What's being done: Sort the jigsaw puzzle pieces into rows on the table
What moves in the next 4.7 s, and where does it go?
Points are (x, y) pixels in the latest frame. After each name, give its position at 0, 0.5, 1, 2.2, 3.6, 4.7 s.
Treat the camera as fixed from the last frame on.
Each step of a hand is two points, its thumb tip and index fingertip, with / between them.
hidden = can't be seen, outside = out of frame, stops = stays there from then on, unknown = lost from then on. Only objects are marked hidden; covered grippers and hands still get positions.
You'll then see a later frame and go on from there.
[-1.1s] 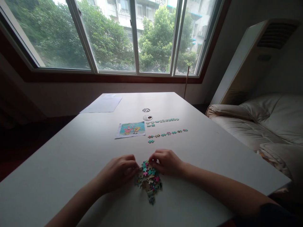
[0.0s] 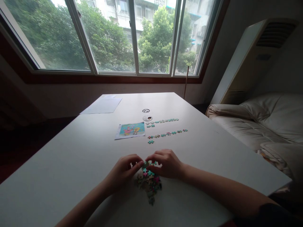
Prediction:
pale green puzzle piece: (147, 163) (161, 140) (162, 140) (157, 125) stops
turquoise puzzle piece: hidden hidden hidden hidden (146, 164) (150, 160)
left hand: (143, 162)/(142, 168) (138, 164)/(139, 168) (134, 165)/(136, 169) (136, 167)/(135, 171) (140, 166)/(148, 160) (146, 162)/(147, 163)
right hand: (148, 168)/(147, 163) (163, 144)/(163, 140) (163, 144)/(163, 139) (159, 126)/(159, 125) (159, 162)/(154, 158) (154, 161)/(151, 156)

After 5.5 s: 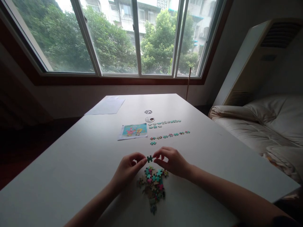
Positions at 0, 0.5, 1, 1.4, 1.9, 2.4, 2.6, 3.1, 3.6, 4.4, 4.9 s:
turquoise puzzle piece: (150, 159) (150, 159) (151, 160) (162, 142) (166, 137) (167, 131) (167, 126) (166, 127) (160, 142) stops
right hand: (155, 162)/(154, 159) (154, 161)/(155, 159) (155, 160)/(155, 160) (168, 142)/(166, 143) (172, 138)/(170, 138) (170, 131)/(169, 131) (170, 126)/(169, 126) (168, 127)/(168, 127) (163, 141)/(163, 141) (162, 143)/(160, 143) (166, 175)/(163, 167)

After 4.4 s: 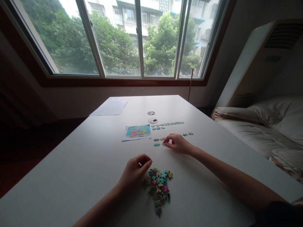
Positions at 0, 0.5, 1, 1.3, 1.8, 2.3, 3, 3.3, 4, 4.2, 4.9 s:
yellow multicolored puzzle piece: (169, 175) (169, 171) (165, 167) (162, 166) (163, 170) (160, 164) (163, 155) (172, 145) (171, 140) (172, 143) (171, 142)
left hand: (151, 161)/(151, 165) (154, 162)/(154, 166) (155, 169)/(157, 173) (159, 169)/(159, 173) (162, 169)/(161, 174) (158, 165)/(157, 169) (155, 161)/(156, 165) (153, 160)/(153, 164) (151, 157)/(151, 160) stops
right hand: (166, 145)/(164, 144) (171, 177)/(168, 168) (170, 166)/(168, 165) (166, 168)/(162, 166) (166, 170)/(163, 163) (165, 166)/(162, 163) (168, 155)/(166, 155) (177, 147)/(175, 146) (174, 141)/(174, 141) stops

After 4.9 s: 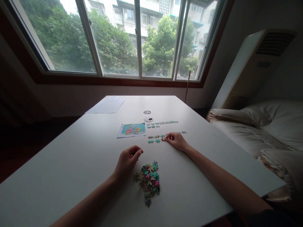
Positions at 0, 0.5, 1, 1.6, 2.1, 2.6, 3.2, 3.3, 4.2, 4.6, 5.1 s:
teal edge puzzle piece: (155, 165) (155, 165) (155, 165) (155, 165) (155, 164) (156, 164) (152, 157) (152, 156) (156, 145) (160, 143) (158, 144)
left hand: (143, 151)/(143, 154) (142, 151)/(143, 155) (142, 150)/(142, 154) (143, 151)/(143, 155) (144, 152)/(144, 156) (144, 153)/(144, 157) (149, 158)/(148, 162) (148, 158)/(147, 163) (147, 154)/(147, 157) stops
right hand: (166, 140)/(166, 140) (167, 139)/(166, 139) (166, 140)/(163, 141) (158, 171)/(153, 164) (159, 164)/(154, 162) (158, 167)/(156, 162) (154, 161)/(152, 155) (153, 161)/(152, 155) (161, 146)/(160, 146) (165, 144)/(164, 144) (163, 143)/(162, 144)

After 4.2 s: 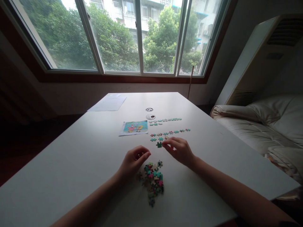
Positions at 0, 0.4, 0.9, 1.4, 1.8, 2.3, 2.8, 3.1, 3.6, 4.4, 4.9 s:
teal edge puzzle piece: (159, 144) (163, 141) (161, 143) (165, 122) stops
dark green patterned puzzle piece: (160, 164) (160, 164) (160, 164) (160, 164) (160, 164) (160, 164) (160, 164) (160, 163) (160, 158) (154, 157) (153, 154)
right hand: (165, 145)/(163, 145) (169, 143)/(168, 143) (166, 142)/(165, 143) (168, 123)/(168, 123) (168, 122)/(167, 122) (166, 122)/(165, 122) (163, 163)/(157, 158) (162, 166)/(159, 162) (162, 162)/(159, 155) (157, 157)/(155, 154) (157, 155)/(156, 154)

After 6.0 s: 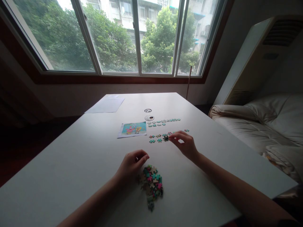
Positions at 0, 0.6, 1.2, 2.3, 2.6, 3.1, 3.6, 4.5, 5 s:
dark green patterned puzzle piece: (166, 137) (169, 127) (169, 123) stops
mint green puzzle piece: hidden hidden hidden (153, 169) (154, 168) (153, 160) stops
left hand: (148, 156)/(148, 160) (148, 155)/(148, 160) (148, 155)/(148, 160) (147, 155)/(147, 160) (146, 158)/(147, 163) (149, 161)/(148, 166) stops
right hand: (171, 140)/(170, 139) (172, 128)/(172, 128) (172, 124)/(171, 124) (157, 168)/(155, 162) (156, 173)/(153, 168) (157, 162)/(157, 161) (157, 164)/(156, 163) (158, 158)/(156, 157) (158, 159)/(156, 158)

